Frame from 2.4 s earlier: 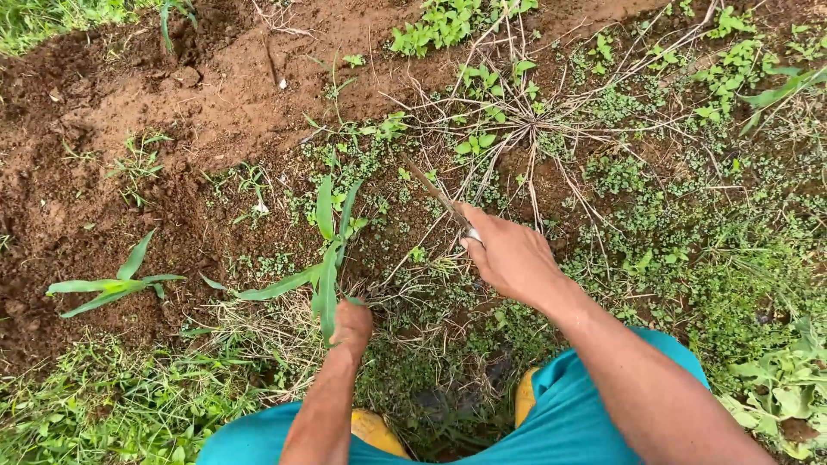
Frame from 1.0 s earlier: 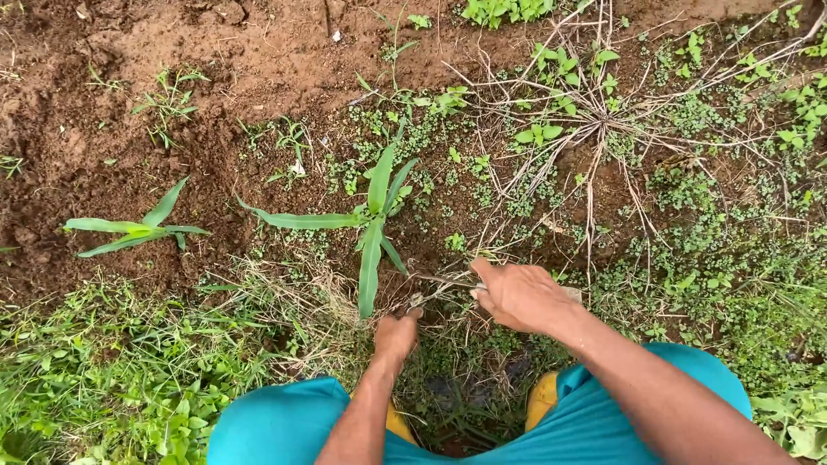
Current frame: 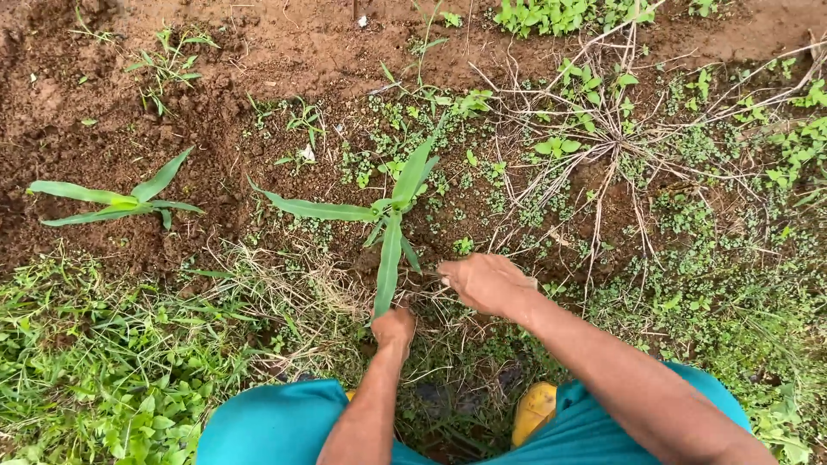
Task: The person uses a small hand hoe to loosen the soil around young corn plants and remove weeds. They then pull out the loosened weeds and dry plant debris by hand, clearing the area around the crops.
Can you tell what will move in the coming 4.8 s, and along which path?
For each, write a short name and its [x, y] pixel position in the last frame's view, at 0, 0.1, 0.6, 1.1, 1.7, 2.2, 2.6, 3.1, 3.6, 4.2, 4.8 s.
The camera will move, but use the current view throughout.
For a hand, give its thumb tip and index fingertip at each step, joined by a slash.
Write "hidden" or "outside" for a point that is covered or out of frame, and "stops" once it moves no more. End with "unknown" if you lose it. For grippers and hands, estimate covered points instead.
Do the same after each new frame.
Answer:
wooden-handled weeding knife: [452, 275] [468, 267] [462, 258] [438, 271] [460, 254] [509, 167] [508, 181] stops
left hand: [404, 314]/[403, 329] [406, 312]/[404, 327] [406, 300]/[405, 317] [397, 301]/[395, 312] [397, 295]/[390, 304] [445, 318]/[423, 269] [462, 361]/[449, 340] [466, 366]/[460, 337] [464, 372]/[457, 341] [469, 375]/[460, 345] [478, 387]/[472, 360]
right hand: [461, 278]/[456, 292] [485, 282]/[471, 291] [477, 264]/[458, 261] [441, 280]/[427, 274] [469, 262]/[459, 263] [527, 183]/[519, 169] [441, 205]/[434, 179] [452, 175]/[446, 167] [426, 171]/[416, 170] [433, 185]/[434, 174] [417, 219]/[429, 219]

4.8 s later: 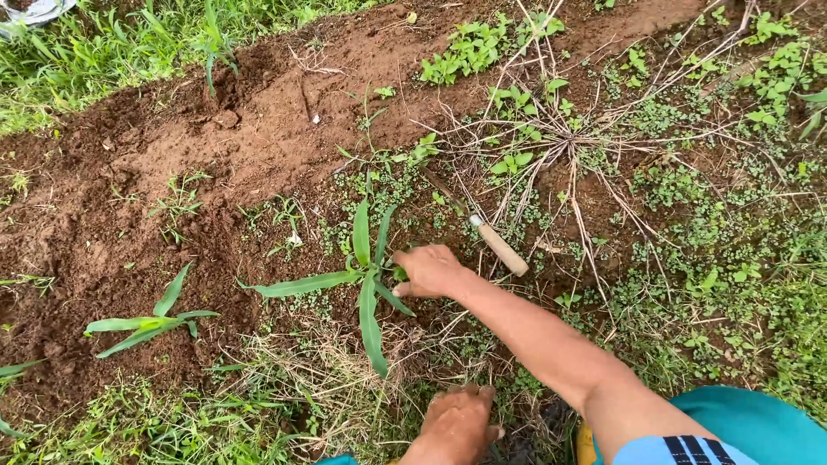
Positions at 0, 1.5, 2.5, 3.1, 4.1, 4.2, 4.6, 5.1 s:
small weed tuft with root: hidden hidden hidden [310, 252] [348, 234] [331, 216] [352, 234] [248, 133]
left hand: [497, 438]/[489, 409] [484, 422]/[509, 388] [446, 362]/[425, 338] [421, 378]/[407, 323] [450, 361]/[449, 332] [443, 362]/[446, 331] [442, 380]/[438, 336] [430, 389]/[433, 337]
right hand: [395, 281]/[408, 277] [475, 308]/[478, 324] [398, 346]/[395, 321] [306, 268]/[319, 265] [337, 236]/[344, 236] [318, 235]/[327, 235] [329, 246]/[340, 244] [346, 223]/[344, 203]

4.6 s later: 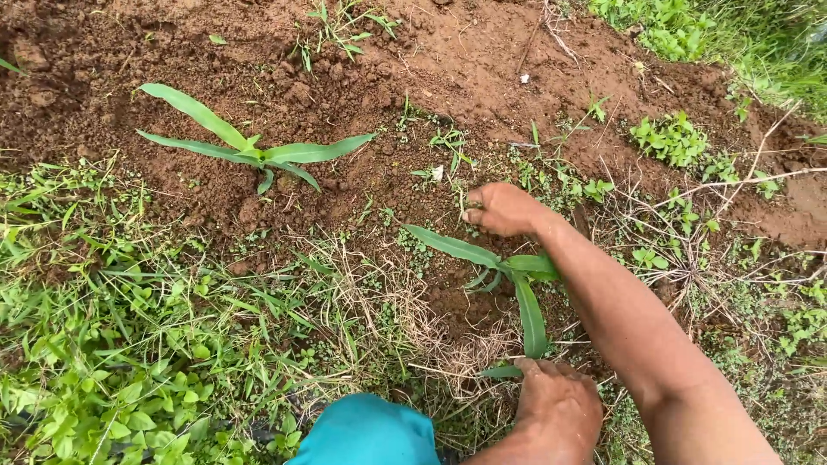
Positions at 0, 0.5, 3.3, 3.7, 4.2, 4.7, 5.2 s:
small weed tuft with root: [465, 203] [457, 27] stops
left hand: [580, 432]/[572, 381] [569, 436]/[573, 381] [514, 410]/[502, 402] [521, 431]/[508, 404] [569, 413]/[556, 368] [520, 399]/[503, 375] [512, 411]/[493, 388]
right hand: [471, 208]/[479, 214] [501, 200]/[505, 177] [524, 281]/[527, 279] [661, 247]/[655, 233] [556, 288]/[555, 300] [575, 239]/[568, 254] [578, 234]/[574, 238]

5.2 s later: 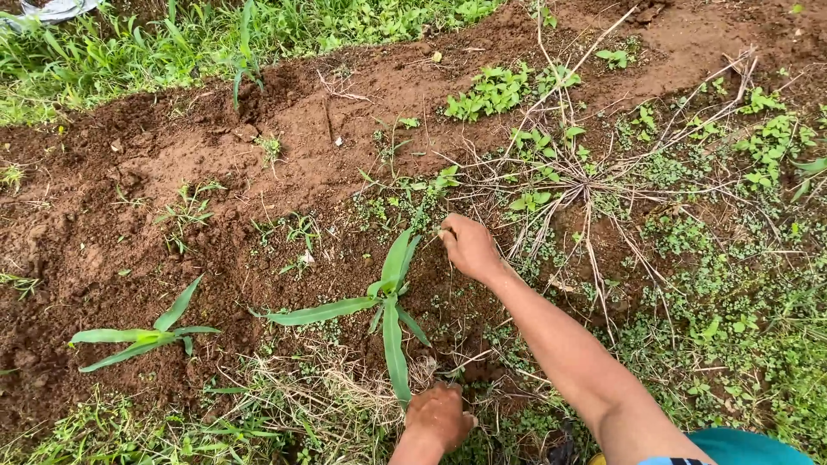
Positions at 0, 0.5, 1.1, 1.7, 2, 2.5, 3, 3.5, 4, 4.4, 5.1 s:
wooden-handled weeding knife: [505, 265] [500, 263] [511, 262] [502, 276] [498, 308] [484, 317] [518, 307] [495, 320] [438, 336] [393, 340] [385, 346]
left hand: [471, 420]/[452, 406] [487, 413]/[474, 392] [464, 379]/[440, 359] [493, 395]/[471, 372] [508, 408]/[488, 375] [504, 411]/[487, 372] [518, 424]/[502, 379] [501, 439]/[478, 432] [295, 359]/[293, 356] [279, 374]/[272, 377] [277, 377]/[270, 377]
right hand: [447, 231]/[447, 235] [499, 261]/[501, 264] [504, 260]/[509, 269] [501, 273]/[494, 269] [492, 300]/[497, 320] [486, 310]/[497, 344] [499, 313]/[516, 324] [477, 330]/[478, 323] [440, 347]/[441, 353] [400, 330]/[391, 337] [397, 361]/[395, 355]

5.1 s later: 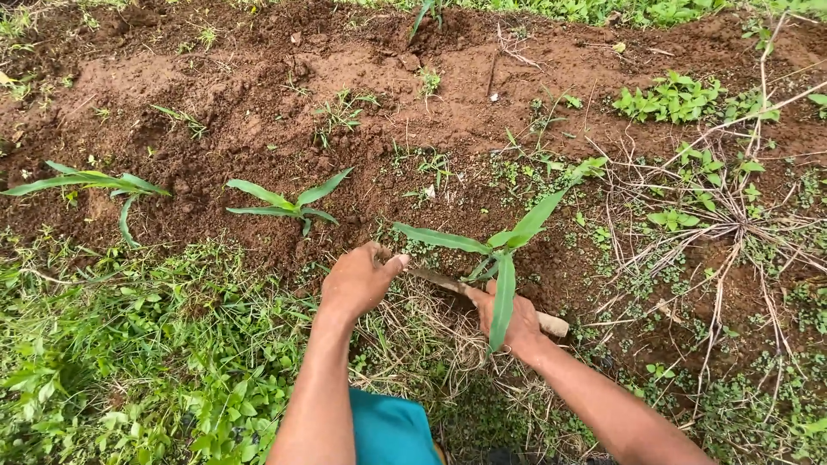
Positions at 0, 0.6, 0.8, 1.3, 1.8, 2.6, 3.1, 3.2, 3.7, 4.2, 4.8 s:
wooden-handled weeding knife: [470, 292] [492, 288] [464, 296] [462, 288] [468, 299] [475, 302] [655, 223] [631, 256] [600, 270] [570, 243] [544, 227]
left hand: [404, 266]/[390, 267] [409, 266]/[395, 268] [411, 264]/[397, 263] [416, 261]/[400, 261] [422, 259]/[406, 259] [422, 238]/[410, 239] [428, 190]/[412, 190] [505, 231]/[469, 200] [520, 297]/[520, 263] [522, 300]/[526, 265] [526, 309]/[527, 266]
right hand: [483, 307]/[483, 302] [481, 285]/[481, 300] [463, 307]/[455, 299] [495, 303]/[486, 300] [472, 312]/[461, 304] [477, 301]/[462, 304] [647, 237]/[638, 217] [628, 256]/[622, 239] [595, 274]/[577, 257] [566, 253]/[547, 238] [533, 236]/[517, 210]

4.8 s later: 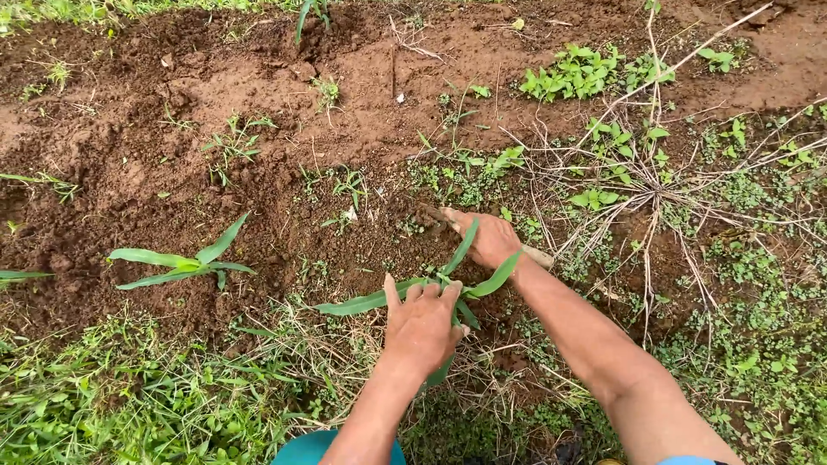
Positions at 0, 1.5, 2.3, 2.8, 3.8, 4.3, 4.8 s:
wooden-handled weeding knife: [476, 231] [536, 248] [543, 312] [521, 289] [437, 278] [750, 292] outside
left hand: [464, 336]/[459, 288] [431, 294]/[411, 252] [421, 268]/[392, 243] [378, 263]/[355, 247] [405, 269]/[430, 292] [351, 226]/[324, 238] [348, 192]/[334, 191]
right hand: [467, 242]/[445, 219] [523, 247]/[498, 238] [539, 309]/[513, 287] [519, 303]/[505, 273] [441, 304]/[435, 238] [747, 307]/[768, 237] outside

